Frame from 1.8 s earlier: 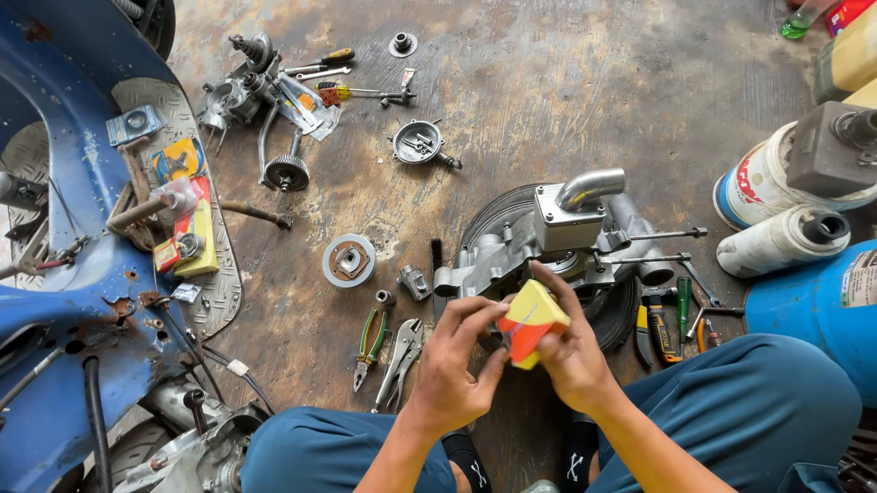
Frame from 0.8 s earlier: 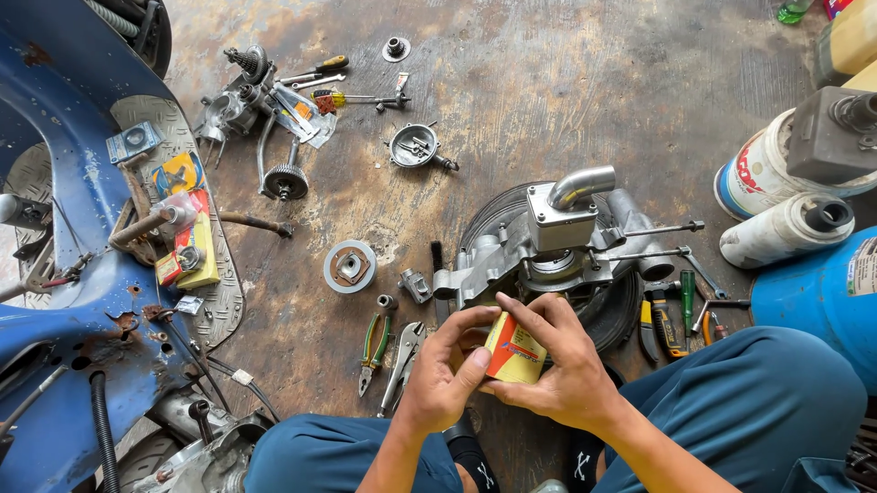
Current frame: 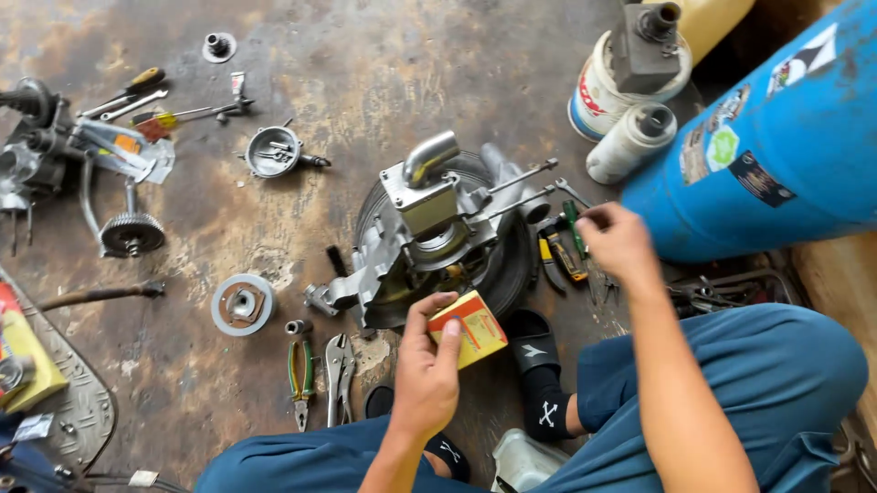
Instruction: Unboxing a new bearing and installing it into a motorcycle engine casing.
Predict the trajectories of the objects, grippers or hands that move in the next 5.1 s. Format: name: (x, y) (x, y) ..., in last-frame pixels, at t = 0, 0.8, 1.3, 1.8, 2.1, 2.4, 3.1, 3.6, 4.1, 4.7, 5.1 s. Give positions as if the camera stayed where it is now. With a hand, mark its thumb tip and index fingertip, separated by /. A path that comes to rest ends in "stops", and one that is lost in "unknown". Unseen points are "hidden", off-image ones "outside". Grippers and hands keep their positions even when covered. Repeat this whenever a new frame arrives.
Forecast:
small yellow and red cardboard box: (469, 330) (462, 329) (462, 338) (460, 349) stops
yellow utility knife: (550, 263) (568, 262) (609, 228) (572, 281) (579, 305) (581, 347) (573, 367) (576, 365) (577, 359) stops
left hand: (455, 326)/(453, 299) (461, 333)/(446, 295) (461, 348)/(451, 312) (508, 377)/(447, 298) (492, 369)/(446, 305) (485, 370)/(446, 298) (479, 378)/(452, 305) (479, 382)/(460, 304) (479, 386)/(464, 309) stops
right hand: (584, 225)/(588, 218) (573, 273)/(585, 273) (635, 254)/(642, 231) (576, 279)/(574, 254) (546, 315)/(539, 286) (532, 344)/(538, 317) (516, 370)/(510, 335) (520, 369)/(509, 338) (522, 367)/(512, 339) (524, 371)/(513, 343) (527, 373)/(512, 348)

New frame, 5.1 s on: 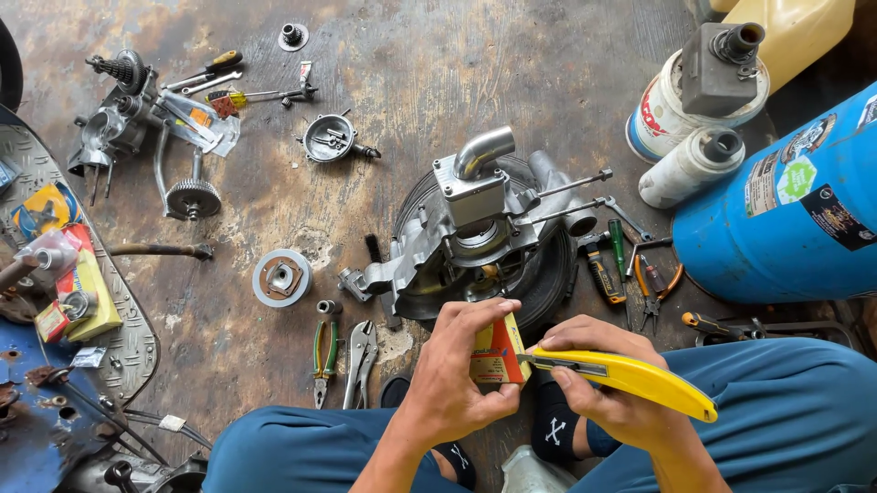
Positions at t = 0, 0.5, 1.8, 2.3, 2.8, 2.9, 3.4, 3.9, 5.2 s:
small yellow and red cardboard box: (497, 351) (501, 344) (512, 344) (515, 345) (516, 345) (516, 346) (509, 343) (510, 343) (517, 336)
yellow utility knife: (625, 375) (613, 366) (581, 349) (577, 346) (579, 343) (580, 343) (592, 335) (595, 327) (611, 338)
left hand: (510, 385)/(511, 306) (513, 374)/(504, 299) (507, 363)/(523, 305) (512, 367)/(524, 306) (514, 362)/(523, 304) (516, 364)/(523, 304) (514, 371)/(507, 300) (522, 370)/(506, 306) (530, 363)/(506, 300)
right hand: (562, 381)/(550, 353) (567, 341)/(560, 308) (532, 352)/(534, 298) (535, 354)/(535, 299) (535, 348)/(542, 300) (536, 347)/(543, 297) (537, 351)/(546, 298) (543, 343)/(551, 297) (561, 329)/(569, 306)

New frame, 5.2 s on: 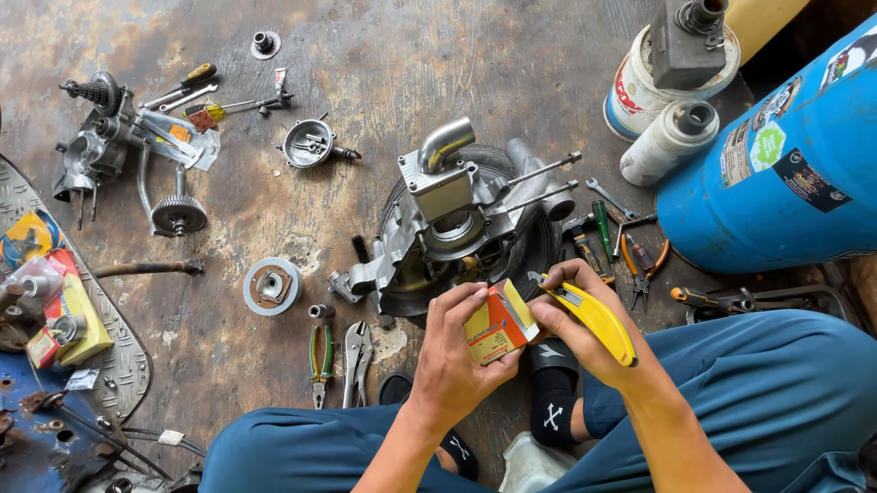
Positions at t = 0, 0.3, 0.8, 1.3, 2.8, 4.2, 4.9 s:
small yellow and red cardboard box: (499, 325) (497, 329) (497, 332) (494, 326) (495, 331) (479, 338) (479, 333)
yellow utility knife: (591, 318) (590, 327) (594, 321) (596, 324) (555, 338) (614, 315) (628, 314)
left hand: (514, 350)/(482, 290) (517, 354)/(489, 301) (512, 355)/(486, 305) (507, 352)/(478, 293) (507, 350)/(492, 300) (505, 360)/(473, 298) (502, 335)/(471, 309)
right hand: (541, 314)/(548, 290) (533, 334)/(553, 284) (537, 330)/(560, 287) (542, 308)/(573, 275) (524, 326)/(542, 292) (565, 304)/(597, 268) (576, 301)/(607, 266)

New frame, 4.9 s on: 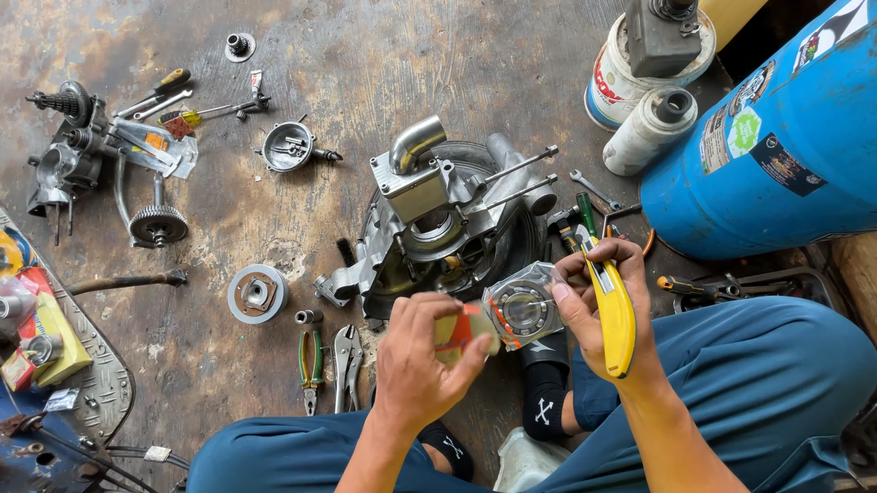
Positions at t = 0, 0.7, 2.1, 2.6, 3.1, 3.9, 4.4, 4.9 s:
small yellow and red cardboard box: (463, 333) (489, 364) (485, 416) (484, 415) (485, 412) (480, 403) (506, 356) (570, 291)
yellow utility knife: (611, 307) (594, 314) (589, 316) (589, 317) (580, 332) (567, 325) (577, 330) (575, 274)
ball bearing in a clear plastic bag: (522, 308) (510, 330) (496, 326) (497, 327) (490, 325) (483, 326) (464, 291) (512, 265)
left hand: (486, 334)/(455, 308) (497, 344)/(505, 300) (494, 356)/(504, 340) (487, 351)/(502, 350) (492, 356)/(498, 335) (485, 332)/(482, 311) (469, 300)/(454, 295) (519, 266)/(506, 263)
right hand: (560, 296)/(589, 260) (542, 312)/(573, 272) (534, 313)/(559, 277) (530, 314)/(560, 277) (523, 348)/(549, 291) (514, 332)/(547, 284) (533, 352)/(540, 297) (581, 302)/(579, 267)

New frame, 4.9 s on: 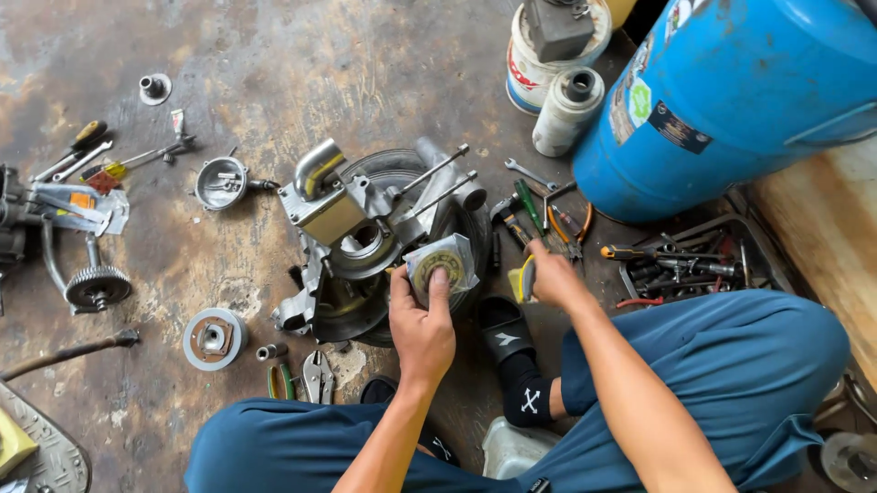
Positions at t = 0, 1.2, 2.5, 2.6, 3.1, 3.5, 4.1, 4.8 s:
yellow utility knife: (525, 263) hidden hidden hidden (465, 273) stops
ball bearing in a clear plastic bag: (440, 270) (442, 307) (421, 310) (424, 312) (424, 314) (423, 318) (422, 319) (415, 314)
left hand: (445, 269)/(435, 268) (411, 305)/(419, 283) (420, 312)/(420, 298) (421, 314)/(420, 298) (427, 315)/(423, 297) (427, 317)/(422, 303) (425, 320)/(419, 311) (420, 317)/(413, 299)
right hand: (535, 289)/(528, 256) (484, 295)/(482, 289) (448, 305)/(437, 290) (449, 305)/(440, 288) (432, 339)/(413, 282) (429, 341)/(415, 285) (429, 342)/(417, 287) (451, 321)/(432, 269)

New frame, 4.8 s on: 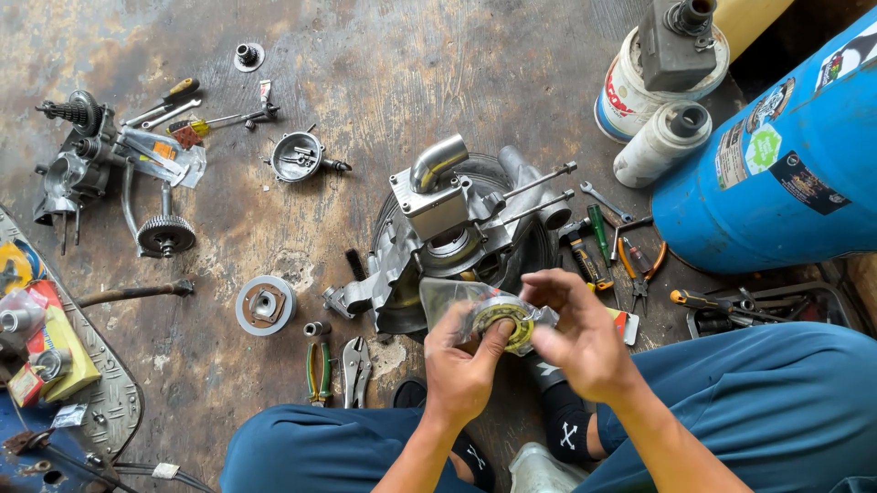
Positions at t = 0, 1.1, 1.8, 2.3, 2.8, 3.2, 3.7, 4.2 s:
left hand: (508, 329)/(502, 309) (505, 323)/(497, 314) (522, 333)/(509, 314) (516, 323)/(509, 310) (518, 328)/(512, 324) (517, 330)/(511, 326) (518, 330)/(510, 325) (507, 318)/(505, 301)
right hand: (539, 339)/(528, 282) (530, 328)/(522, 309) (504, 353)/(505, 292) (499, 339)/(508, 288) (499, 342)/(515, 296) (498, 343)/(513, 298) (497, 342)/(514, 297) (503, 371)/(526, 263)

